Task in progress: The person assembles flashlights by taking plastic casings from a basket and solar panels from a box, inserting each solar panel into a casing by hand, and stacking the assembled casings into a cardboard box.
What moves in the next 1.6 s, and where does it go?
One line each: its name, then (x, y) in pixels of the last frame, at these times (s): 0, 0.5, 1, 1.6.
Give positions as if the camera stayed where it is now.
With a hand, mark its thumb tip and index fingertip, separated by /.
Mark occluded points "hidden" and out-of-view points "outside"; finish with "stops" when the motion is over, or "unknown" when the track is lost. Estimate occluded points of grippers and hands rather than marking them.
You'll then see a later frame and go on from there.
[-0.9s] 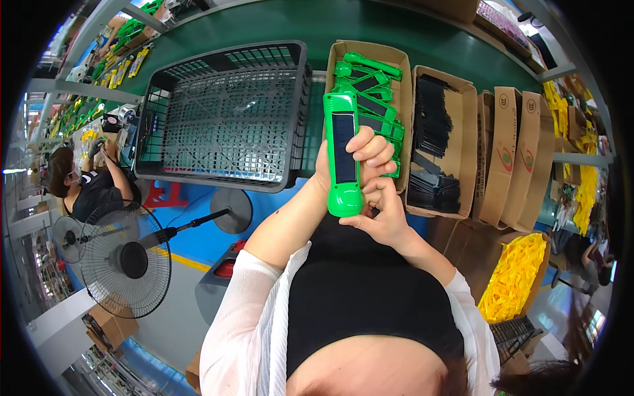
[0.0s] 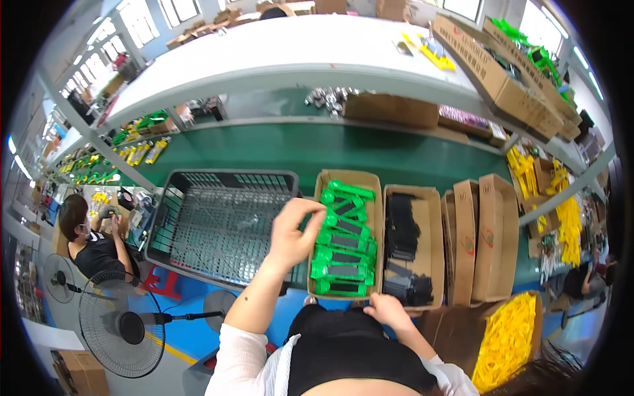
left hand: (323, 218)/(322, 212) (264, 266)/(262, 265) (259, 294)/(262, 297) (254, 297)/(257, 299)
right hand: (366, 310)/(375, 303) (383, 262)/(390, 258) (411, 261)/(416, 265) (410, 261)/(414, 263)

